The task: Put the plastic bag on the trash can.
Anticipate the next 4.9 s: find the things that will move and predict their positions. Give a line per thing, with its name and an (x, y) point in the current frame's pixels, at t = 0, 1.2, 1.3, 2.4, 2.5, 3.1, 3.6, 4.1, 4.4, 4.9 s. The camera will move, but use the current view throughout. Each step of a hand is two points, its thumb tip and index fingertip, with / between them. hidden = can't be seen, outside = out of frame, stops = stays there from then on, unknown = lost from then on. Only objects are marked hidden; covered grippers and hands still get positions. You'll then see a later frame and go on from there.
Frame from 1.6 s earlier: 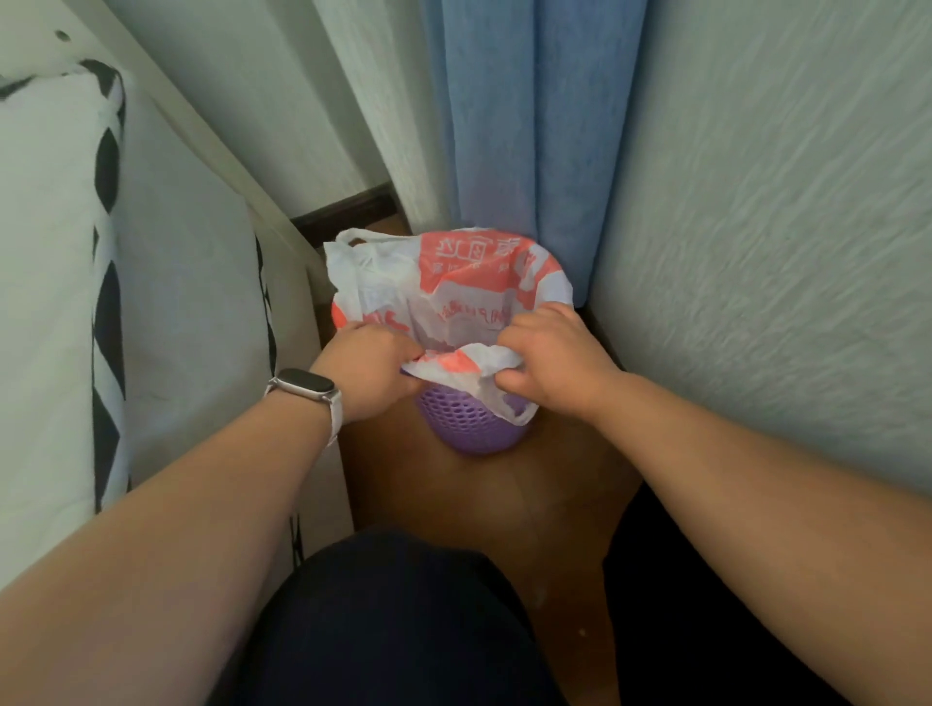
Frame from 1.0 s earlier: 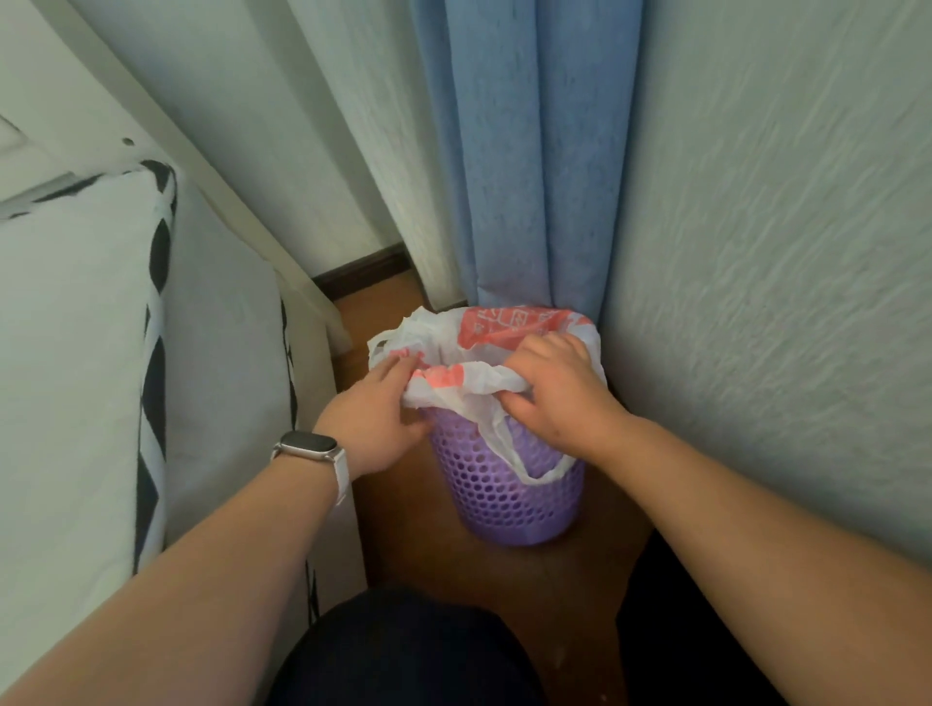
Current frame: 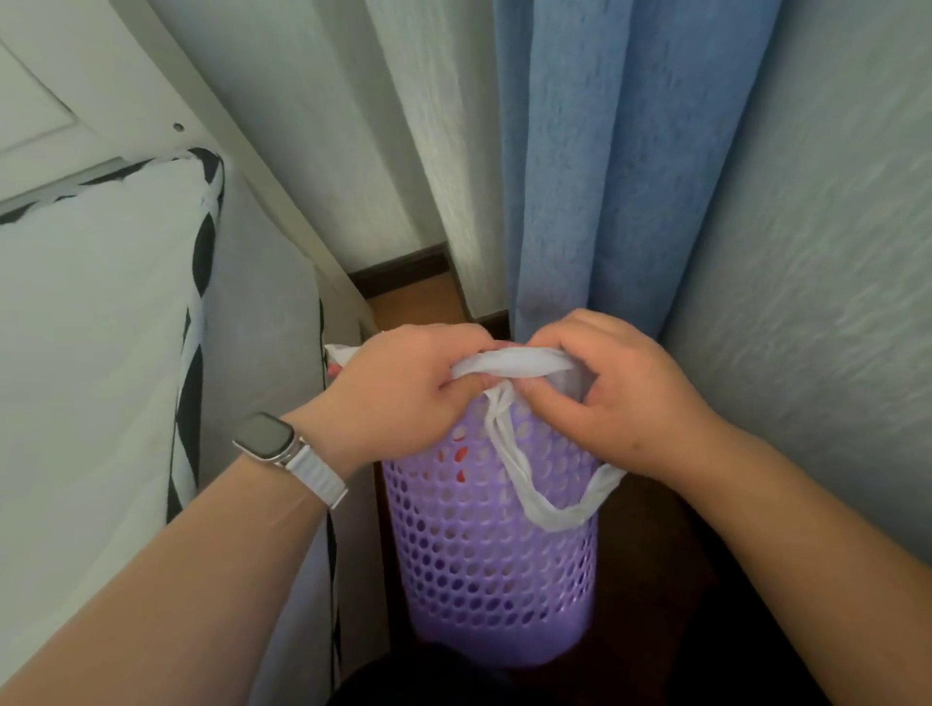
purple perforated trash can: (492, 509) (507, 502) (515, 500) (544, 503) (538, 496) (536, 504) (525, 495) (524, 494) (539, 498) (528, 493)
white and red plastic bag: (502, 371) (521, 355) (528, 348) (534, 330) (543, 329) (545, 335) (548, 341) (535, 343) (544, 334) (542, 341)
left hand: (499, 372)/(501, 374) (499, 343)/(502, 348) (488, 329)/(490, 347) (490, 337)/(498, 342) (520, 351)/(523, 315) (492, 326)/(496, 340) (539, 349)/(546, 312) (494, 318)/(505, 324) (487, 310)/(494, 318) (545, 329)/(522, 328)
right hand: (523, 373)/(526, 358) (548, 353)/(557, 339) (560, 340)/(581, 331) (572, 323)/(596, 332) (563, 329)/(588, 337) (558, 331)/(586, 324) (547, 344)/(593, 354) (567, 326)/(595, 332) (591, 315)/(609, 328) (553, 342)/(567, 339)

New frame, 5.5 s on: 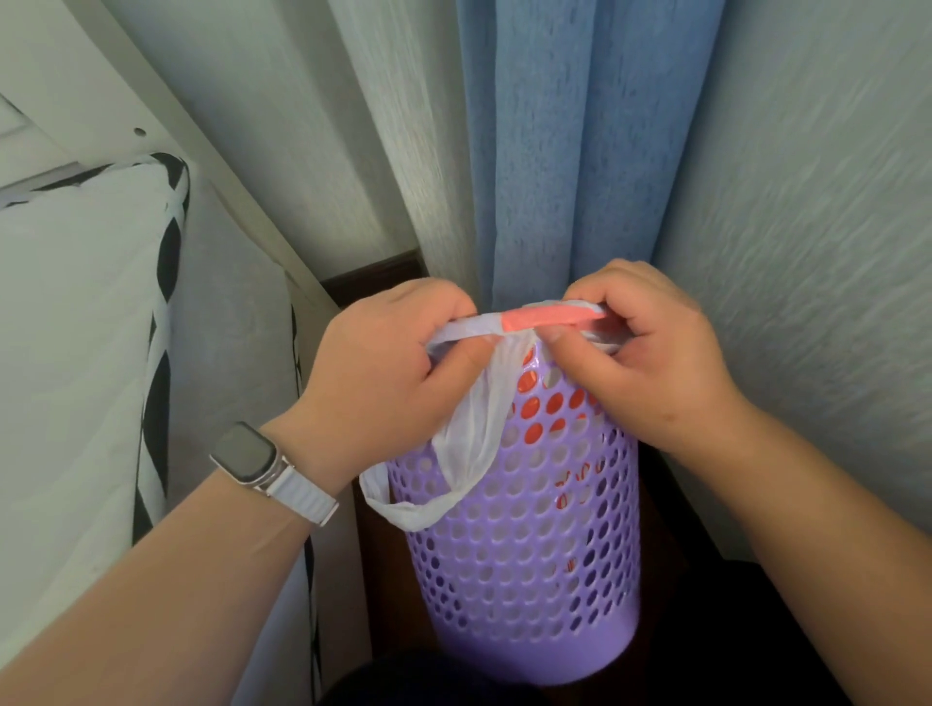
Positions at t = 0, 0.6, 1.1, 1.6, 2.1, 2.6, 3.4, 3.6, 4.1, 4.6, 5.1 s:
purple perforated trash can: (524, 492) (489, 488) (508, 495) (495, 471) (511, 475) (485, 479) (497, 474) (486, 481) (492, 494) (497, 459) (495, 489)
left hand: (481, 321)/(467, 331) (483, 322)/(478, 324) (501, 341)/(502, 316) (442, 307)/(460, 304) (438, 305)/(454, 308) (486, 325)/(492, 315) (518, 330)/(507, 306) (502, 328)/(482, 326) (485, 327)/(482, 327) (449, 312)/(469, 306) (499, 332)/(503, 301)
right hand: (547, 316)/(559, 319) (532, 337)/(540, 325) (525, 337)/(556, 339) (548, 310)/(558, 288) (553, 301)/(566, 293) (512, 334)/(544, 331) (526, 334)/(548, 330) (517, 346)/(526, 322) (529, 327)/(542, 335) (535, 315)/(544, 302) (521, 328)/(541, 332)

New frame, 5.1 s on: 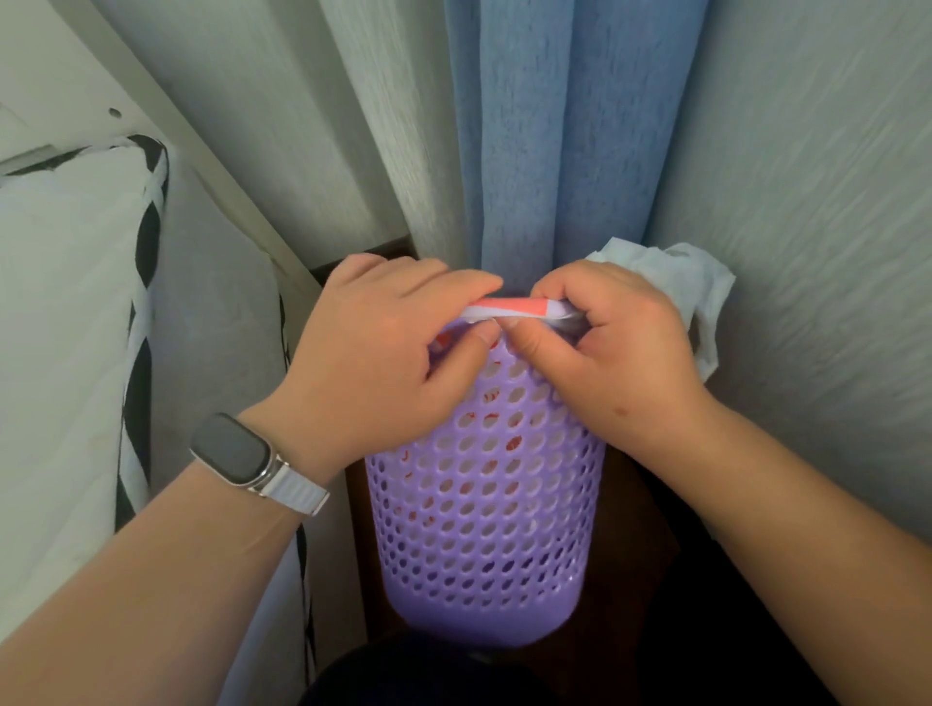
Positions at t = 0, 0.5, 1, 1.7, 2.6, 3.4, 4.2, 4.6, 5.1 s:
purple perforated trash can: (485, 473) (491, 459) (488, 468) (494, 465) (498, 470) (483, 465) (489, 461) (506, 447) (510, 446)
white and red plastic bag: (521, 309) (513, 299) (527, 306) (505, 307) (501, 308) (493, 318) (509, 311) (501, 293) (504, 292)
left hand: (488, 314)/(493, 283) (429, 290)/(448, 290) (491, 307)/(495, 267) (443, 280)/(448, 298) (445, 282)/(440, 299) (450, 292)/(446, 314) (486, 308)/(494, 279) (436, 276)/(436, 297) (435, 277)/(438, 296)
right hand: (510, 310)/(531, 315) (523, 301)/(544, 280) (522, 304)/(557, 314) (536, 285)/(558, 292) (538, 285)/(560, 292) (513, 314)/(536, 291) (506, 318)/(551, 321) (554, 261)/(569, 268) (533, 290)/(559, 231)

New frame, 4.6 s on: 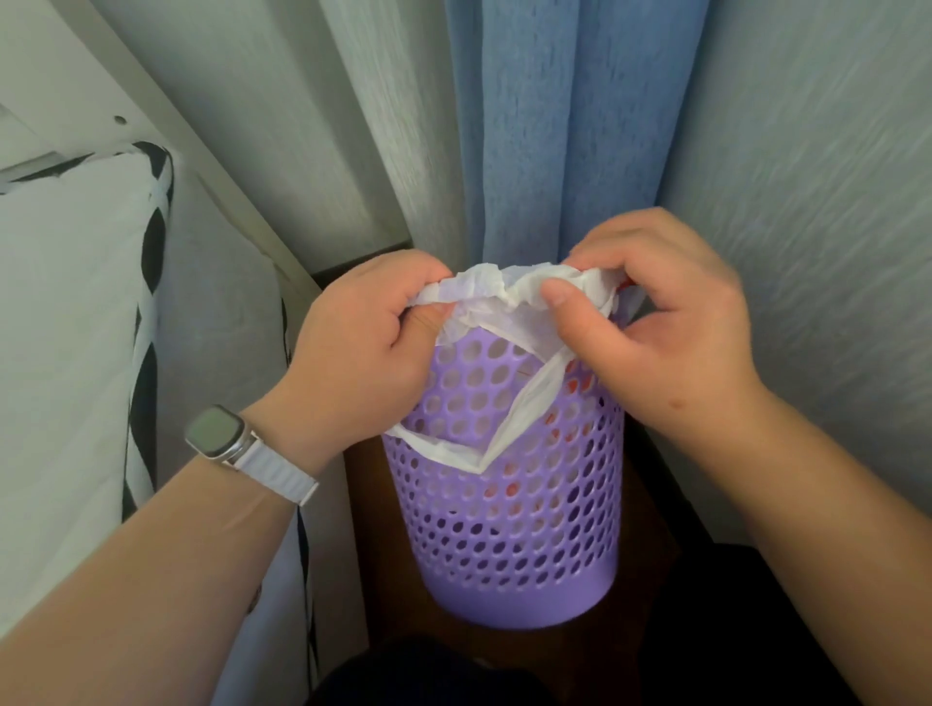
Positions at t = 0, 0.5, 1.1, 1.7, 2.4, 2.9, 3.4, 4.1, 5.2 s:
purple perforated trash can: (510, 451) (513, 450) (502, 474) (514, 480) (494, 455) (512, 469) (487, 463) (502, 434) (456, 404)
white and red plastic bag: (504, 298) (507, 297) (511, 321) (502, 305) (499, 307) (513, 311) (504, 329) (495, 336) (444, 368)
left hand: (440, 282)/(440, 303) (439, 283)/(441, 301) (509, 322)/(499, 288) (459, 292)/(450, 312) (449, 296)/(464, 296) (461, 317)/(483, 291) (462, 336)/(487, 322) (453, 382)/(462, 377) (473, 473)/(479, 441)
right hand: (556, 268)/(571, 274) (536, 295)/(561, 237) (529, 324)/(554, 327) (529, 296)/(571, 301) (524, 304)/(536, 283) (534, 304)/(562, 312) (504, 339)/(523, 327) (510, 370)/(516, 371) (523, 439)/(503, 416)

